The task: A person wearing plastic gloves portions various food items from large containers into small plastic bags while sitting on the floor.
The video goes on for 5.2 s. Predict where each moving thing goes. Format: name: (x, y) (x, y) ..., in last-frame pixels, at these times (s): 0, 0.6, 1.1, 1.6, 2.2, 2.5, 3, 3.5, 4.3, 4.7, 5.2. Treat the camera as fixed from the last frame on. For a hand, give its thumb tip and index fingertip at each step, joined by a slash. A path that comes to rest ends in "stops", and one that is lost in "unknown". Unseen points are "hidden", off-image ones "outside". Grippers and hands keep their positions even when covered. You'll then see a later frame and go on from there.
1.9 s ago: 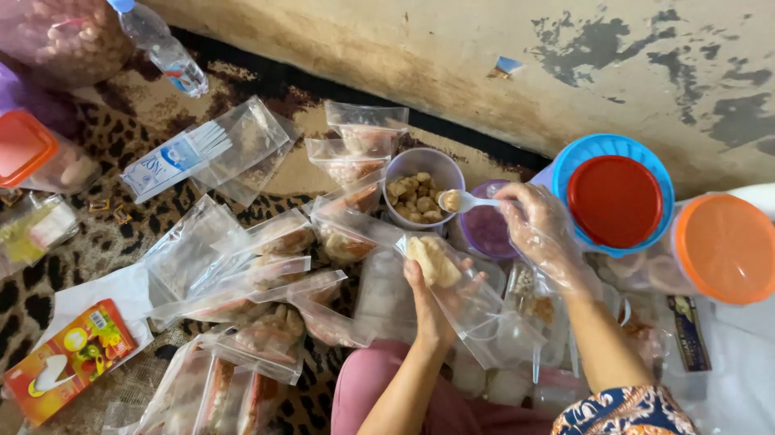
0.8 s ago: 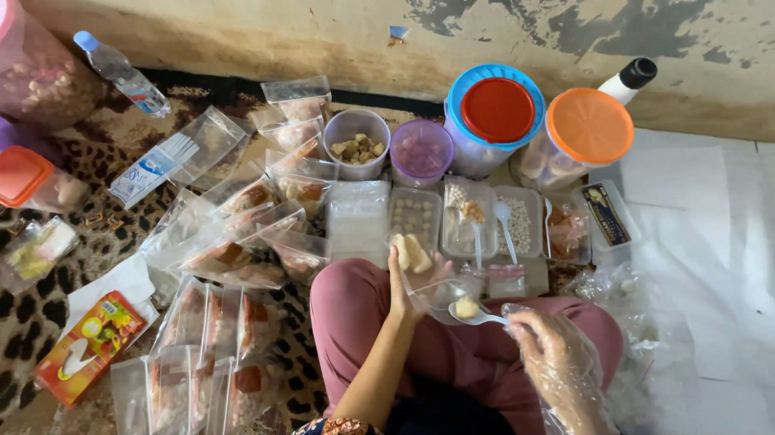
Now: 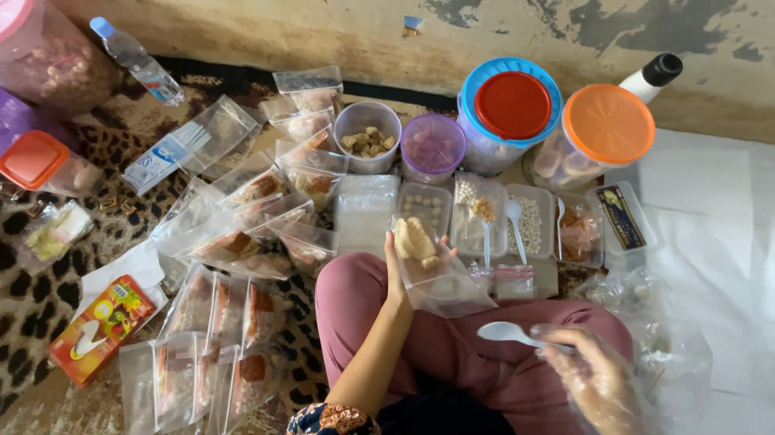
clear zip bag with pale snacks: (434, 271) (421, 224) (406, 202) (407, 201) (404, 199) (403, 200) (408, 210) (434, 249) (444, 276) (441, 274) (438, 278)
white plastic spoon: (533, 341) (424, 126) (376, 123) (382, 131) (384, 137) (373, 130) (449, 134) (518, 284) (464, 291) (480, 296) (447, 297)
small tan snack piece: (430, 262) (411, 218) hidden hidden hidden hidden hidden hidden hidden hidden hidden
small tan snack piece: hidden hidden hidden hidden (370, 149) (354, 142) (421, 138) (484, 277) (445, 266) (433, 263) (427, 269)
left hand: (389, 230)/(424, 227) (371, 178)/(375, 186) (367, 168)/(371, 174) (369, 167)/(372, 175) (369, 164)/(371, 171) (367, 163)/(371, 172) (369, 172)/(365, 187) (391, 213)/(408, 219) (405, 238)/(448, 244) (400, 237)/(432, 235) (398, 238)/(430, 233)
right hand: (546, 350)/(540, 341) (446, 131)/(440, 125) (390, 113)/(388, 119) (390, 117)/(392, 124) (392, 125)/(387, 133) (382, 123)/(379, 127) (464, 134)/(451, 126) (541, 289)/(525, 277) (492, 309)/(488, 308) (506, 320)/(507, 314) (473, 321)/(465, 326)

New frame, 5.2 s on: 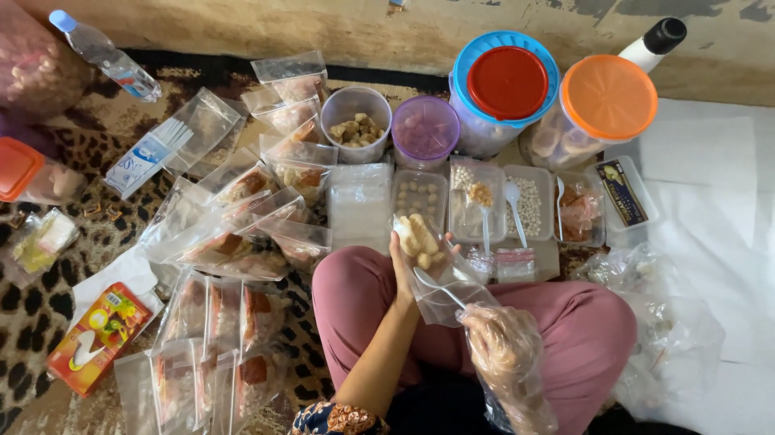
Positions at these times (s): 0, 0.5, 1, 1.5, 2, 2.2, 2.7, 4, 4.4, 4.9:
clear zip bag with pale snacks: (436, 268) (429, 246) (411, 211) (413, 198) (411, 198) (402, 191) (405, 191) (406, 194) (412, 199) (411, 203)
white plastic spoon: (446, 291) (580, 292) (558, 139) (498, 100) (397, 121) (390, 118) (435, 99) (401, 93) (424, 122) (419, 128)
round red lid: (507, 82) (507, 82) (508, 80) (437, 82) (355, 116) (350, 109) (362, 120) (355, 116) stops
small tan snack piece: (425, 260) (413, 238) hidden hidden hidden hidden hidden hidden hidden hidden
left hand: (394, 230)/(426, 223) (383, 209)/(414, 210) (362, 172)/(397, 179) (367, 158)/(374, 166) (364, 162)/(365, 177) (358, 149)/(359, 166) (365, 158)/(365, 168) (357, 150)/(373, 157) (361, 158)/(395, 164) (365, 160)/(398, 163)
right hand: (474, 315)/(465, 321) (630, 281)/(622, 273) (493, 135)/(494, 100) (433, 106)/(429, 96) (354, 141)/(343, 128) (346, 155)/(336, 125) (369, 116)/(374, 78) (382, 84)/(387, 79) (410, 130)/(398, 125) (416, 166)/(413, 130)

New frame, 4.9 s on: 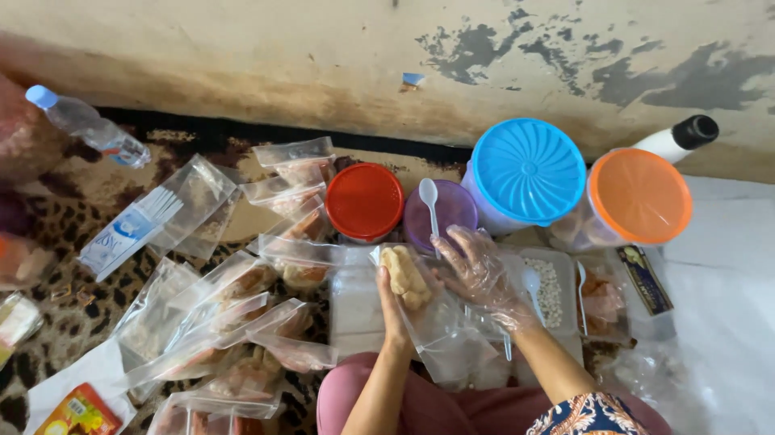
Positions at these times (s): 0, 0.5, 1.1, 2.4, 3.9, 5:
round orange lid: (639, 196) (639, 196) (634, 192) (552, 173) (504, 170) (504, 170)
left hand: (379, 267)/(413, 261) (381, 269)/(418, 263) (390, 274)/(433, 262) (386, 270)/(416, 256) (393, 264)/(419, 250) (396, 264)/(423, 253)
right hand: (436, 273)/(435, 240) (628, 253)/(646, 231) (662, 229)/(651, 242) (563, 197)/(561, 196) (619, 199)/(611, 172) (586, 185)/(593, 187)

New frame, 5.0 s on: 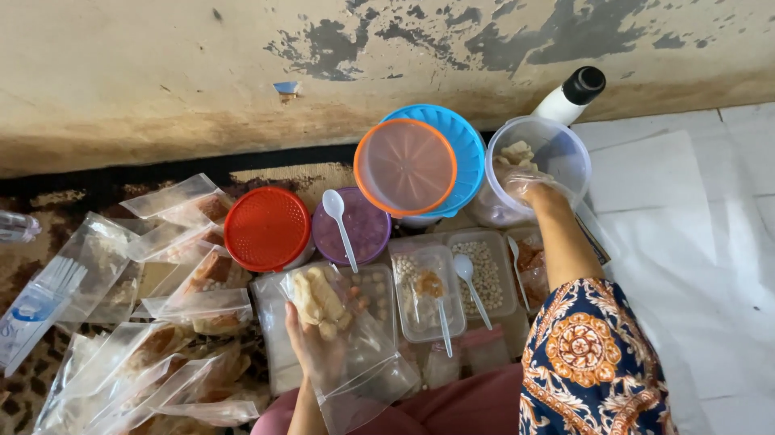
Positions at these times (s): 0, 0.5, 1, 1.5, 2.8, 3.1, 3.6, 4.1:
clear zip bag with pale snacks: (341, 341) (343, 343) (340, 339) (342, 339) (342, 340) (345, 343) (347, 351) outside
handful of pale curled crackers: hidden hidden hidden (514, 174) (531, 158) (522, 160) (489, 290) outside
left hand: (288, 303)/(327, 278) (289, 301)/(325, 276) (286, 300)/(320, 275) (288, 299)/(324, 275) (291, 300)/(324, 276) (290, 300)/(328, 278) (287, 313)/(326, 296) (318, 405)/(367, 378)
right hand: (486, 167)/(501, 163) (507, 169)/(525, 176) (477, 168)/(492, 160) (511, 174)/(496, 168) (530, 168)/(537, 128) (529, 168)/(530, 134) (490, 305)/(496, 265) outside

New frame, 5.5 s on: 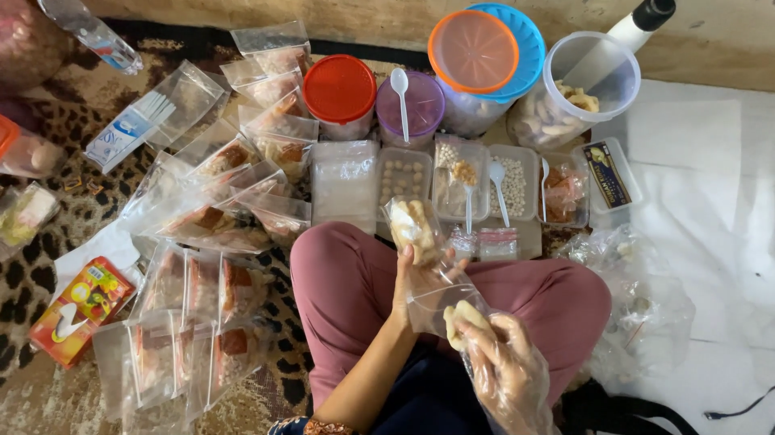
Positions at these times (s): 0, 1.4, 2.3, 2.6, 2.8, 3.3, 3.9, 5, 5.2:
clear zip bag with pale snacks: (430, 266) (421, 254) (415, 254) (419, 255) (420, 255) (422, 251) (443, 274) (451, 276) (452, 276)
handful of pale curled crackers: (466, 324) (432, 268) (417, 249) (413, 246) (416, 242) (420, 241) (439, 260) stops
left hand: (410, 248)/(434, 238) (407, 253)/(444, 249) (397, 251)/(426, 238) (398, 253)/(428, 236) (402, 255)/(434, 235) (404, 257)/(436, 237) (406, 246)/(417, 245) (404, 238)/(429, 231) (407, 239)/(430, 234)
right hand: (475, 338)/(462, 326) (462, 296)/(450, 278) (431, 296)/(417, 272) (459, 287)/(448, 266) (460, 290)/(437, 269) (464, 297)/(420, 280) (458, 314)/(453, 293) (456, 310)/(454, 277) (461, 307)/(456, 273)

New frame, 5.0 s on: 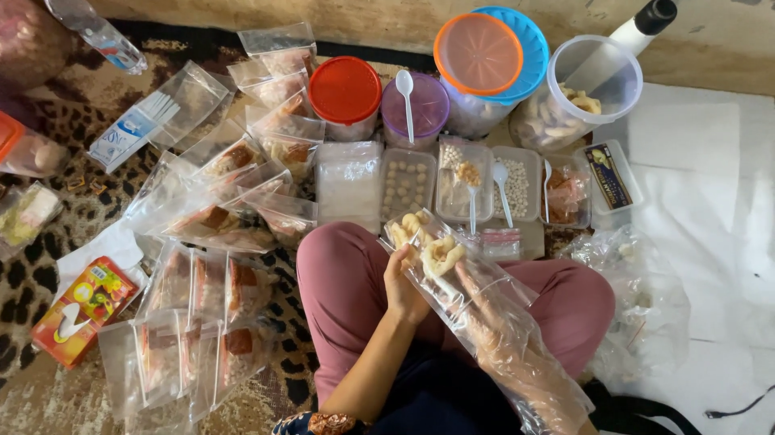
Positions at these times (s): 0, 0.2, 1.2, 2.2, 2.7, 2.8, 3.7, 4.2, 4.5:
clear zip bag with pale snacks: (458, 278) (459, 278) (470, 264) (475, 252) (392, 148) (391, 143) (394, 144) stops
round orange lid: (478, 54) (478, 54) (478, 54) (478, 54) (489, 30) (489, 30) (612, 44) (611, 50) (605, 54)
handful of pale curled crackers: (442, 256) (444, 257) (459, 256) (474, 261) (398, 156) (398, 157) (402, 160) stops
left hand: (411, 240)/(435, 234) (413, 241)/(436, 236) (403, 248)/(434, 228) (464, 310)/(497, 254) (416, 198)/(409, 183) (416, 198)/(408, 165) stops
right hand: (463, 311)/(461, 279) (468, 309)/(464, 275) (493, 320)/(486, 297) (557, 217)/(549, 180) (473, 110)/(475, 76) (466, 99)/(468, 61) (576, 87)/(581, 82) stops

